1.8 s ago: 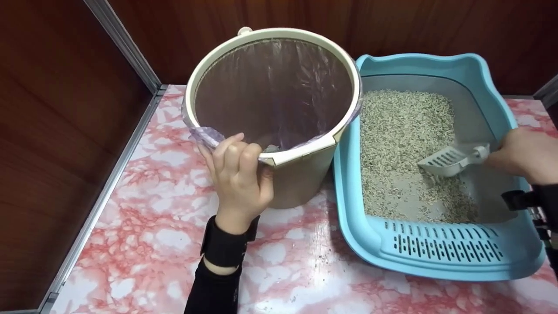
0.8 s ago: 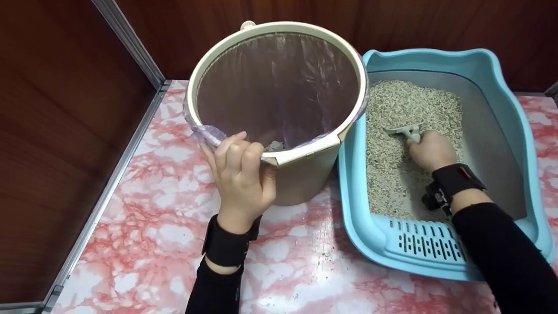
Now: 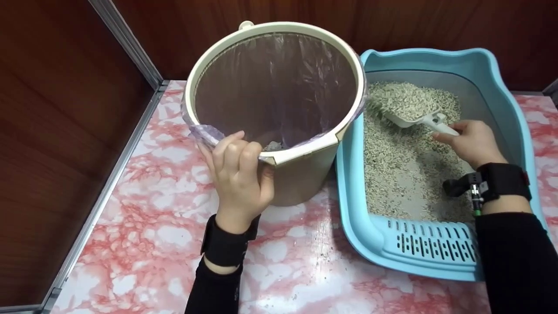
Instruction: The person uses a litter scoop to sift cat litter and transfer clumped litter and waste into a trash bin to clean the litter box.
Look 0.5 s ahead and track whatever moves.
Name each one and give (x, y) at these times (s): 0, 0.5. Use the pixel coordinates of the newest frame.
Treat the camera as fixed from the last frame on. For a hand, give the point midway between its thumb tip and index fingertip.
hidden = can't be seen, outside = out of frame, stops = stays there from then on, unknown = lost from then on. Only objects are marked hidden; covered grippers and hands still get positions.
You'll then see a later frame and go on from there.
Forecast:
white slotted litter scoop: (417, 113) (424, 97)
right hand: (440, 133) (448, 123)

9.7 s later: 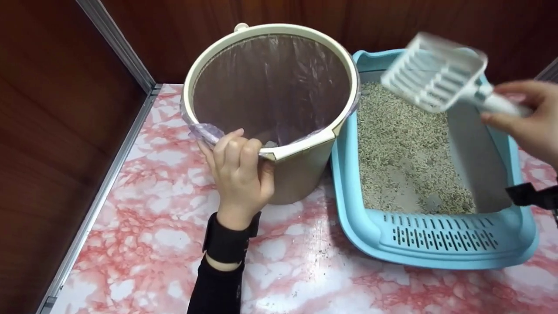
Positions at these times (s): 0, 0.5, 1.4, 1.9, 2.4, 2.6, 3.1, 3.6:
white slotted litter scoop: hidden (432, 177) (424, 146) (409, 135) (405, 131) (402, 126) (392, 120) (398, 117)

